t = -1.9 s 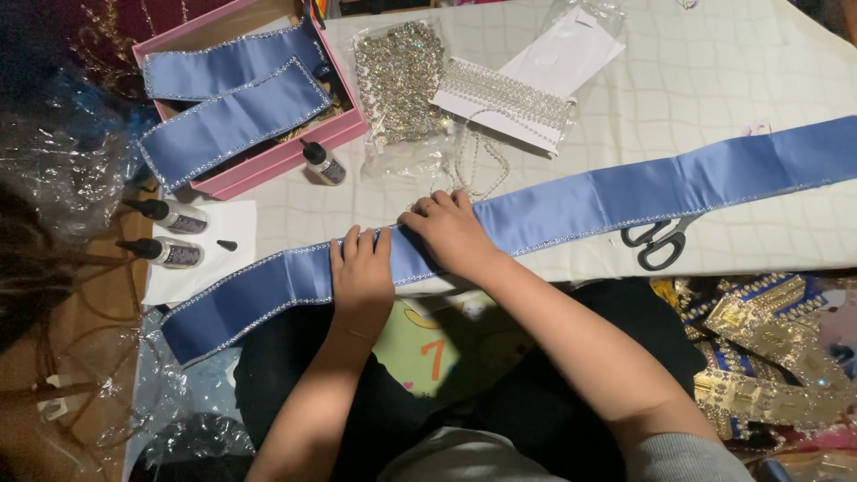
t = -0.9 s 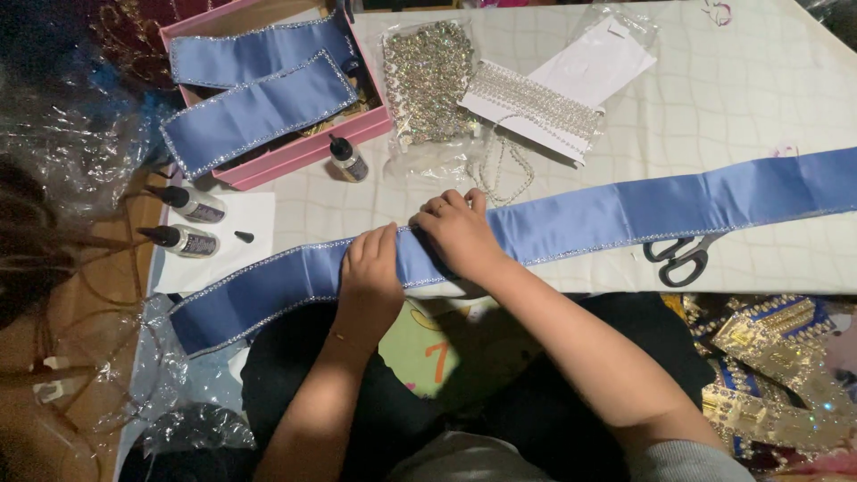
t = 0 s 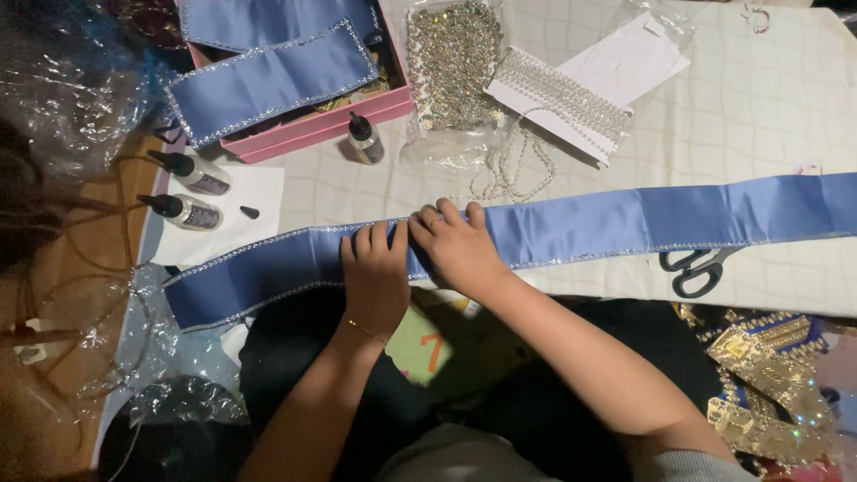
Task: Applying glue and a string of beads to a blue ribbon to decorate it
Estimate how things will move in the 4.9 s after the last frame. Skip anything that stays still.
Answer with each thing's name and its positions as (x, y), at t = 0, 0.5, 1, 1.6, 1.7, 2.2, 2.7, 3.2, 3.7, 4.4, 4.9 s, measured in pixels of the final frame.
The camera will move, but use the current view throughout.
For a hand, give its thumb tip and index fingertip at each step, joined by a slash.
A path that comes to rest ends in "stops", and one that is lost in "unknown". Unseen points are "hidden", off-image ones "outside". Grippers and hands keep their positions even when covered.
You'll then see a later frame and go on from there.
string of silver beads: (514, 170) (514, 170) (514, 170) (514, 170) (514, 170) (522, 165) (530, 168) (532, 168) (527, 168) (495, 169) (496, 170)
left hand: (396, 249)/(404, 218) (392, 264)/(392, 220) (398, 263)/(392, 224) (392, 265)/(388, 225) (389, 266)/(386, 225) (407, 249)/(410, 226) (434, 241)/(431, 219) (428, 244)/(437, 220) (419, 253)/(432, 222) stops
right hand: (429, 237)/(411, 222) (422, 246)/(399, 224) (404, 252)/(397, 221) (407, 252)/(394, 226) (410, 254)/(399, 230) (461, 213)/(449, 207) (458, 209)/(455, 214) (475, 204)/(466, 202) (488, 202)/(478, 198) (500, 187)/(491, 178) (516, 173)/(517, 167)

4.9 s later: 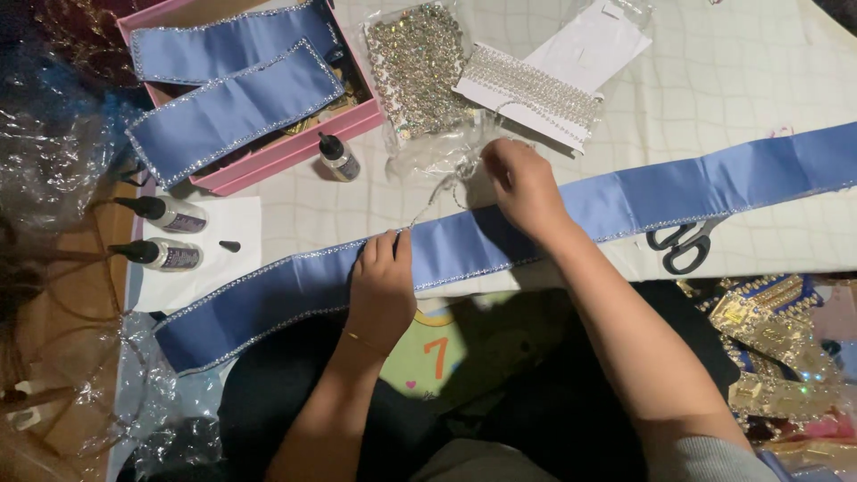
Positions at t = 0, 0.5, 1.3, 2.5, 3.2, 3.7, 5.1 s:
glue bottle with black nozzle: (337, 158) (337, 158) (337, 158) (337, 158) (337, 158) (337, 158) (451, 209)
string of silver beads: (466, 169) (454, 152) (405, 191) (403, 186) (397, 184) (413, 183) (413, 183)
left hand: (398, 261)/(407, 228) (398, 265)/(405, 232) (400, 269)/(403, 231) (399, 273)/(403, 228) (403, 265)/(403, 231) (412, 261)/(409, 228) (413, 234)/(406, 223)
right hand: (487, 169)/(487, 162) (452, 120)/(449, 108) (429, 219)/(427, 219) (421, 213)/(413, 211) (409, 217)/(404, 207) (374, 181)/(373, 147) (433, 229)/(449, 196)

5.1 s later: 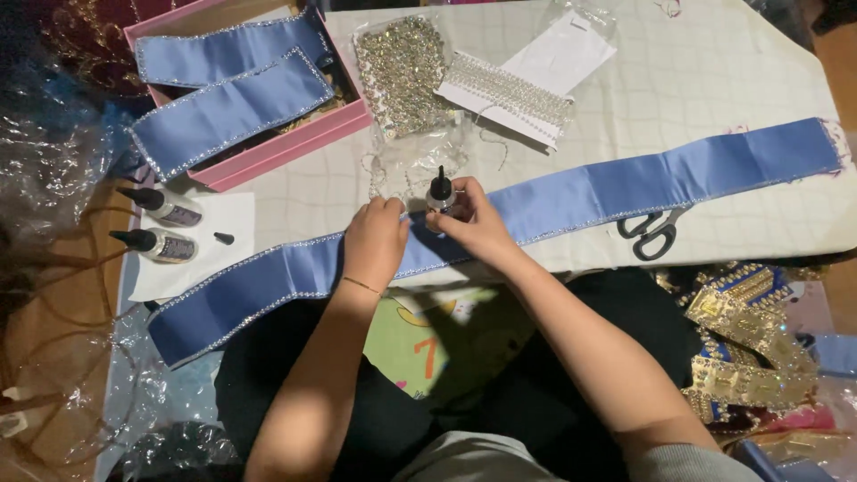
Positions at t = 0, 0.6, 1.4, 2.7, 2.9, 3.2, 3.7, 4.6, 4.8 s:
glue bottle with black nozzle: (441, 201) (444, 194) (440, 189) (441, 185) (442, 186) (446, 170) (456, 163) (420, 173) (415, 175)
left hand: (404, 227)/(397, 216) (398, 216)/(394, 218) (390, 213)/(386, 219) (397, 215)/(394, 214) (393, 215)/(390, 215) stops
right hand: (424, 220)/(438, 190) (430, 217)/(443, 191) (428, 214)/(442, 192) (432, 210)/(444, 189) (433, 210)/(445, 189) (446, 193)/(455, 179) (458, 172)/(465, 170) (407, 190)/(422, 150) (398, 198)/(412, 157)

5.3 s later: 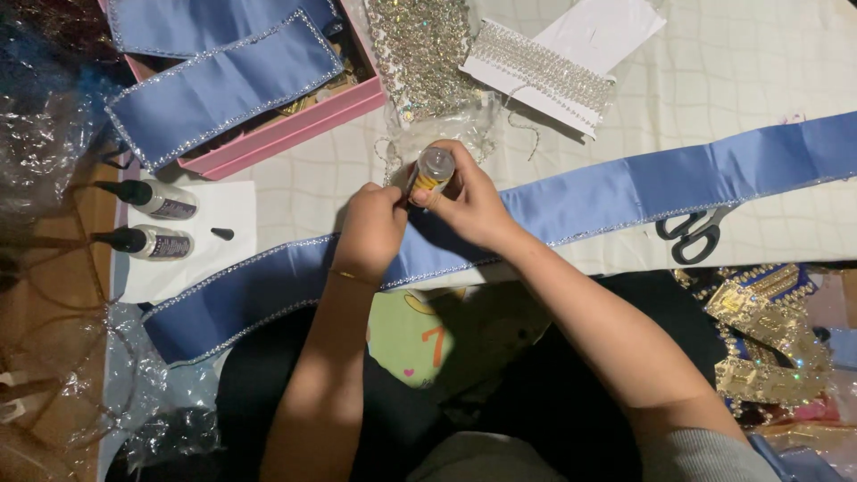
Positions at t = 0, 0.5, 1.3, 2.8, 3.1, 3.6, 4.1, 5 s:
glue bottle with black nozzle: (430, 175) (433, 170) (434, 174) (446, 169) (451, 169) (464, 167) (474, 168) (505, 163)
left hand: (398, 208)/(399, 210) (416, 171)/(409, 157) (445, 199)/(428, 151) (456, 201)/(438, 151) (460, 199)/(443, 149) (473, 195)/(454, 148) (482, 196)/(466, 146) (513, 193)/(497, 140)
right hand: (410, 195)/(423, 154) (416, 193)/(428, 152) (416, 197)/(426, 156) (426, 194)/(438, 154) (429, 194)/(442, 154) (437, 192)/(453, 151) (454, 191)/(468, 150) (481, 187)/(501, 148)

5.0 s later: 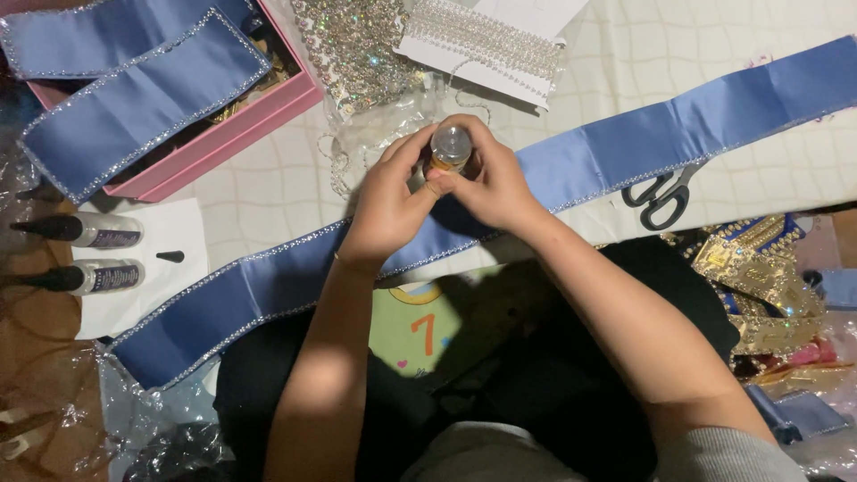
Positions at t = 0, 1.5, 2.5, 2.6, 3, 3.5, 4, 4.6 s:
glue bottle with black nozzle: (449, 150) (384, 168) (380, 163) (376, 173) (373, 173) (376, 174) (376, 172) (386, 168)
left hand: (459, 182)/(437, 126) (417, 191)/(383, 134) (383, 200)/(355, 137) (397, 218)/(359, 144) (396, 206)/(366, 144) (395, 207)/(366, 149) (399, 205)/(371, 149) (406, 201)/(380, 145)
right hand: (427, 178)/(443, 134) (425, 135)/(377, 161) (364, 197)/(369, 141) (361, 203)/(369, 148) (360, 201)/(364, 153) (364, 199)/(369, 155) (364, 198)/(369, 156) (371, 194)/(378, 151)

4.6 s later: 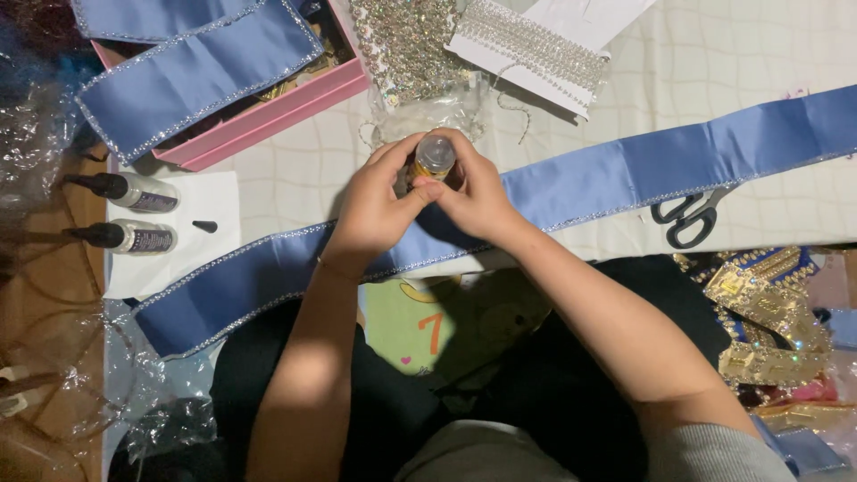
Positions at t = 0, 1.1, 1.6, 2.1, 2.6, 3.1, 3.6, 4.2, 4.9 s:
glue bottle with black nozzle: (433, 159) (470, 149) (491, 148) (508, 144) (519, 139) (523, 138) (554, 105) (343, 126) (312, 132)
string of silver beads: (375, 135) (375, 135) (375, 135) (375, 135) (375, 135) (375, 135) (375, 135) (375, 135) (394, 167)
left hand: (449, 193)/(429, 137) (483, 181)/(467, 126) (503, 181)/(487, 124) (519, 175)/(508, 117) (525, 171)/(517, 112) (531, 169)/(522, 108) (438, 151)/(445, 106) (376, 147)/(339, 120) (377, 206)/(350, 173)
right hand: (414, 183)/(426, 142) (449, 171)/(463, 132) (466, 170)/(484, 131) (481, 163)/(502, 126) (492, 158)/(514, 122) (499, 157)/(519, 118) (597, 91)/(577, 84) (433, 136)/(426, 135) (436, 176)/(421, 162)

